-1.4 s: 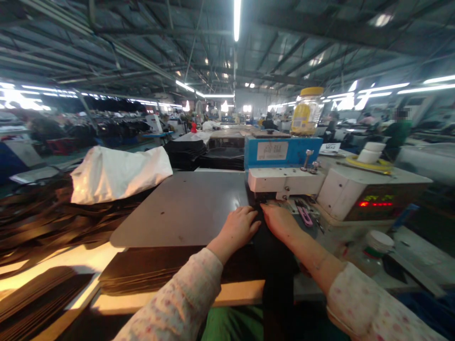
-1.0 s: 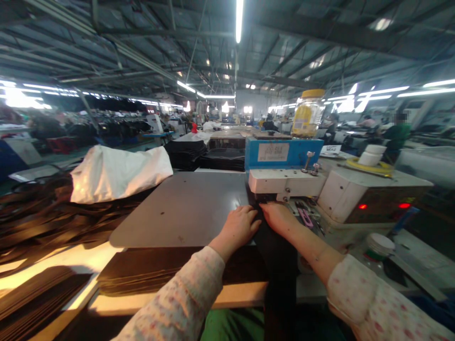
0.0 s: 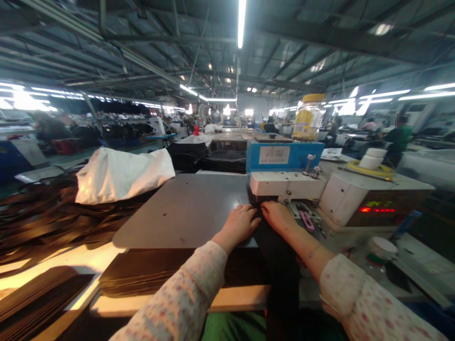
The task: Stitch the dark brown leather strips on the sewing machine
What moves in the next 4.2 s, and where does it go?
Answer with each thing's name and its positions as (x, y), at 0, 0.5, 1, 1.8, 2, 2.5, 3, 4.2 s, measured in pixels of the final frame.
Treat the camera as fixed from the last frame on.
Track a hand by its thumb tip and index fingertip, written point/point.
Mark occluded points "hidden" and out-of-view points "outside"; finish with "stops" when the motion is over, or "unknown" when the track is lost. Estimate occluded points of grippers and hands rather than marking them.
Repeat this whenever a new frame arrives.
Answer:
dark brown leather strip: (280, 260) (275, 256) (274, 253) (271, 247) (269, 243) (266, 235) (262, 226) (243, 193)
left hand: (260, 219)/(258, 212) (260, 217)/(259, 212) (260, 218)/(259, 212) (260, 218)/(259, 212) (260, 218)/(259, 212) (260, 218)/(259, 212) (260, 218)/(259, 212) (251, 213)/(256, 208)

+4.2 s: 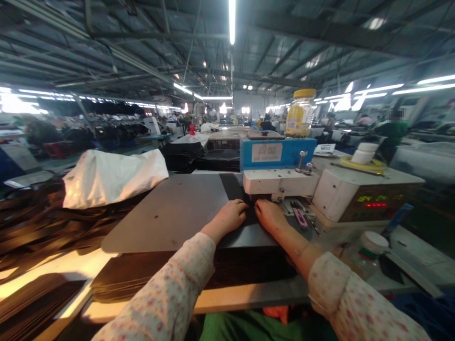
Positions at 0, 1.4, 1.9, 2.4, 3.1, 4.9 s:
dark brown leather strip: (237, 192) (247, 240) (282, 279) (270, 330) outside (199, 278)
right hand: (257, 206)/(256, 208) (266, 250)/(257, 265) (343, 318)/(328, 316) outside/(315, 335) (268, 295)/(256, 283) (279, 288)/(273, 283)

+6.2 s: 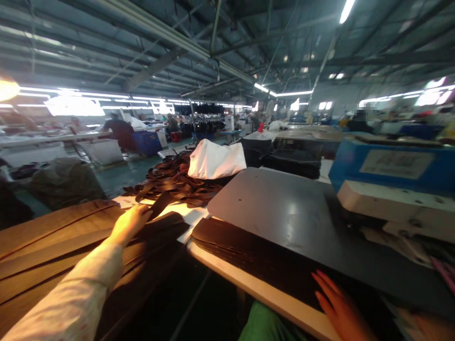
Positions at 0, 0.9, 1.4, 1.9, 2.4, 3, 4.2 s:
dark brown leather strip: (148, 214) (404, 326) (370, 302) (372, 301) (375, 300) (379, 301) (368, 292)
left hand: (155, 212)/(155, 213) (379, 267)/(398, 255) (347, 243)/(344, 234) (350, 240)/(346, 231) (350, 238)/(346, 229) stops
right hand: (318, 290)/(311, 274) (380, 247)/(379, 265) (361, 234)/(355, 231) (358, 231)/(349, 223) (357, 229)/(346, 221) (355, 226)/(345, 220) (354, 225)/(349, 225)

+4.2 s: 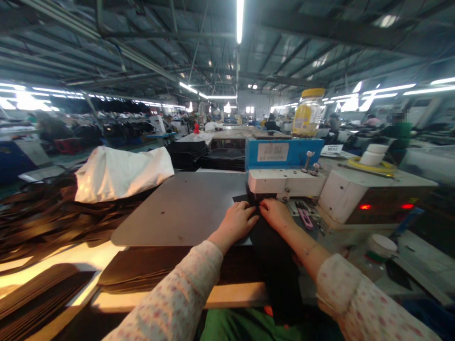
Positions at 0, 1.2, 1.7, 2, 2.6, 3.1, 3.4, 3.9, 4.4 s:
dark brown leather strip: (274, 254) (270, 246) (268, 241) (265, 236) (261, 226) (257, 214) (248, 202) (240, 192) (238, 188)

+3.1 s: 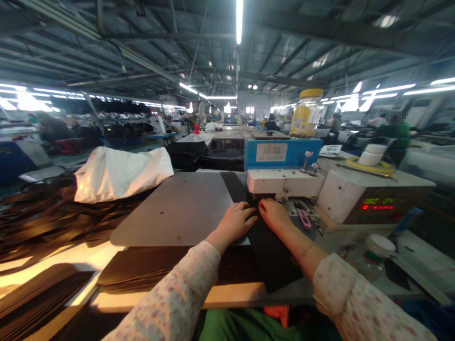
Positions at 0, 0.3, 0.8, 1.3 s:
dark brown leather strip: (256, 214) (247, 202) (239, 192) (236, 188)

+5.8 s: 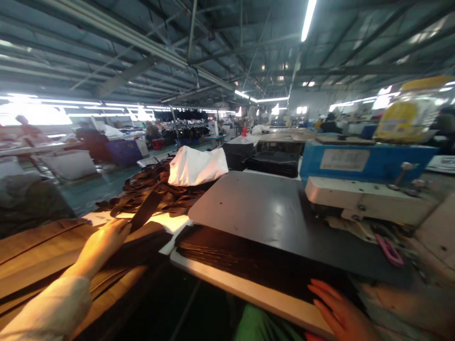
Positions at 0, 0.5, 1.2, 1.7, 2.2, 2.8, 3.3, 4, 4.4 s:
dark brown leather strip: (164, 255) (298, 251) (337, 289) (334, 283) (333, 278) (340, 281) (341, 281) (333, 274) (333, 272)
right hand: (317, 302)/(306, 285) (300, 254)/(288, 257) (329, 241)/(323, 232) (323, 223)/(321, 218) (324, 220)/(315, 216) (323, 219)/(314, 214) stops

